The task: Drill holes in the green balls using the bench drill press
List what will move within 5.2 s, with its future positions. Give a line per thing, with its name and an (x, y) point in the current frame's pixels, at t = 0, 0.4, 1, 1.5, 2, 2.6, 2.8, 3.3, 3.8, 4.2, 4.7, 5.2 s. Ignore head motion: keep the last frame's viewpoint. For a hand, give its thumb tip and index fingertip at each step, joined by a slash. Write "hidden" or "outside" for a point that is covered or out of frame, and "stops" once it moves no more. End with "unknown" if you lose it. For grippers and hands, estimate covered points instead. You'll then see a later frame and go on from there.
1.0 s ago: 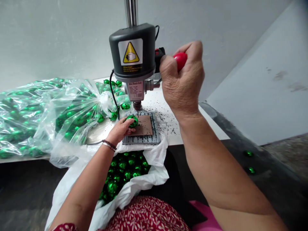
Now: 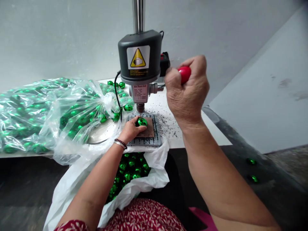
drill press lever with red knob: (183, 74) (181, 93) (175, 107) (181, 96) (186, 64) (183, 65) (183, 65) (184, 67) (184, 70) stops
shiny green ball: hidden hidden hidden hidden hidden hidden hidden hidden (104, 118) (116, 121) (135, 123) (140, 122)
clear plastic bag of green balls: (58, 117) (58, 117) (58, 117) (58, 117) (58, 117) (56, 119) (51, 118) stops
left hand: (145, 127)/(142, 118) (145, 127)/(142, 118) (145, 128)/(142, 119) (146, 128)/(143, 121) (116, 142)/(119, 136) (106, 129)/(108, 129) (85, 108)/(79, 97) (103, 123)/(101, 119) (106, 119)/(105, 113) (110, 116)/(117, 115) (138, 124)/(137, 121) (142, 127)/(139, 118)
right hand: (169, 68)/(176, 72) (171, 88)/(174, 91) (165, 100)/(170, 101) (169, 89)/(174, 90) (171, 63)/(175, 64) (166, 64)/(177, 66) (167, 62)/(177, 65) (169, 64)/(178, 66) (171, 66)/(177, 67) (169, 67)/(177, 68) (172, 67)/(178, 68) (172, 68)/(180, 70)

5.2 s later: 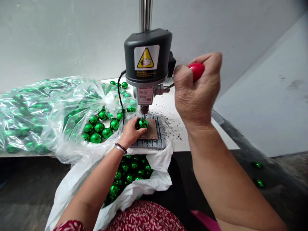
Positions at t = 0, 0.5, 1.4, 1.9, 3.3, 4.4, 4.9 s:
drill press lever with red knob: (195, 71) (196, 74) (187, 107) (180, 118) (193, 82) stops
shiny green ball: (115, 124) (115, 124) (115, 124) (115, 124) (114, 120) (142, 127) (139, 125)
left hand: (145, 129)/(141, 119) (147, 129)/(144, 121) (148, 130)/(144, 123) (148, 130)/(144, 124) (112, 118)/(114, 113) (144, 131)/(141, 119) (140, 122)/(139, 120)
right hand: (181, 69)/(190, 70) (181, 71)/(188, 72) (177, 99)/(179, 102) (171, 111)/(174, 112) (180, 79)/(187, 78) (182, 76)/(184, 81) (183, 73)/(184, 81)

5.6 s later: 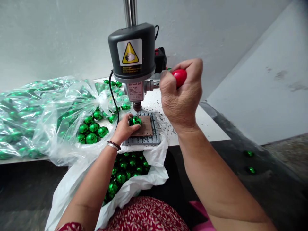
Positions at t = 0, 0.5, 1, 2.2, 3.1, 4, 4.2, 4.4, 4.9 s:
drill press lever with red knob: (179, 78) (179, 81) (179, 88) (182, 70) (181, 74) stops
shiny green ball: (136, 122) (139, 122) (139, 122) (134, 129) hidden hidden hidden hidden hidden
shiny green ball: (112, 118) (112, 118) (112, 118) (112, 118) hidden (115, 118) (125, 121) (130, 121) (135, 121)
left hand: (138, 126)/(133, 116) (143, 129)/(138, 116) (142, 129)/(139, 117) (138, 137)/(137, 127) (118, 115)/(115, 120) (111, 113)/(117, 113) (128, 120)/(127, 116) (134, 120)/(133, 117) (140, 122)/(137, 116)
right hand: (168, 68)/(172, 74) (166, 74)/(171, 78) (167, 83)/(171, 86) (167, 68)/(173, 69) (167, 72)/(172, 72) (164, 70)/(172, 72) (165, 67)/(172, 71) stops

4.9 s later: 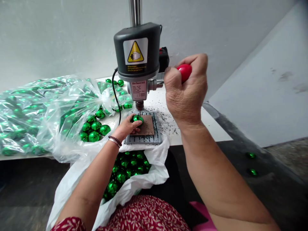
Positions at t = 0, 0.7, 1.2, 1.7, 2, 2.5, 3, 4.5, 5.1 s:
drill press lever with red knob: (183, 73) (185, 73) (184, 73) (185, 73) (184, 77) (181, 93) (177, 104) (185, 68) (184, 71)
shiny green ball: (105, 130) (105, 130) (105, 130) (105, 130) (105, 130) (105, 130) (105, 130) (108, 123) (134, 119)
left hand: (142, 121)/(139, 116) (144, 127)/(142, 115) (140, 120)/(140, 117) (145, 126)/(141, 115) (145, 127)/(141, 115) (145, 127)/(141, 115) (145, 127)/(141, 115) (112, 127)/(110, 118) (139, 122)/(137, 117)
right hand: (171, 67)/(176, 70) (172, 67)/(178, 71) (172, 68)/(179, 71) (170, 69)/(180, 71) (170, 72)/(176, 76) (170, 86)/(174, 89) (166, 99)/(169, 99) (170, 64)/(177, 67) (170, 65)/(175, 70)

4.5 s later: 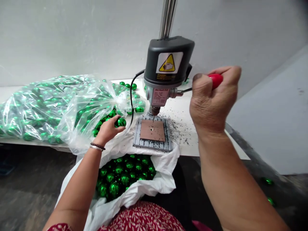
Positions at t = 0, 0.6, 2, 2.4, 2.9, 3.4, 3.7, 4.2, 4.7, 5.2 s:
drill press lever with red knob: (215, 80) (213, 83) (213, 83) (213, 75) (211, 51) (214, 60) (213, 88) (208, 101) (202, 110) (214, 71)
shiny green ball: (121, 123) (147, 123) (150, 125) (149, 123) (151, 124) (152, 125) stops
left hand: (124, 127)/(123, 119) (152, 126)/(150, 121) (153, 131)/(152, 120) (153, 125)/(151, 121) (154, 129)/(151, 120) (157, 131)/(152, 120) (158, 131)/(154, 122) (157, 131)/(152, 120) (157, 132)/(153, 121) (156, 132)/(153, 124)
right hand: (199, 75)/(206, 78) (199, 76)/(203, 81) (201, 76)/(205, 80) (198, 67)/(205, 71) (203, 47)/(200, 51) (199, 56)/(206, 61) (199, 80)/(205, 85) (198, 93)/(199, 97) (193, 103)/(194, 105) (198, 71)/(203, 76)

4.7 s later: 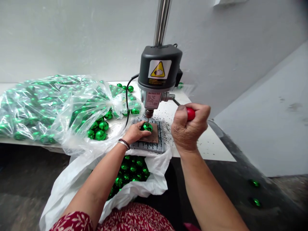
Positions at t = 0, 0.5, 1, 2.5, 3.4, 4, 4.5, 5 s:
drill press lever with red knob: (190, 114) (200, 79) (202, 78) (200, 82) (201, 86) (196, 105) (190, 116) (185, 121)
shiny green ball: (101, 135) (101, 135) hidden (145, 127) (148, 127) stops
left hand: (151, 133)/(147, 123) (150, 134)/(148, 126) (117, 137)/(119, 132) (147, 131)/(145, 121) (152, 134)/(149, 122) stops
right hand: (181, 107)/(183, 109) (186, 78)/(191, 83) (191, 74)/(192, 77) (186, 75)/(196, 80) (186, 80)/(193, 84) (186, 99)/(188, 101) (180, 109)/(183, 110) (175, 116)/(180, 116)

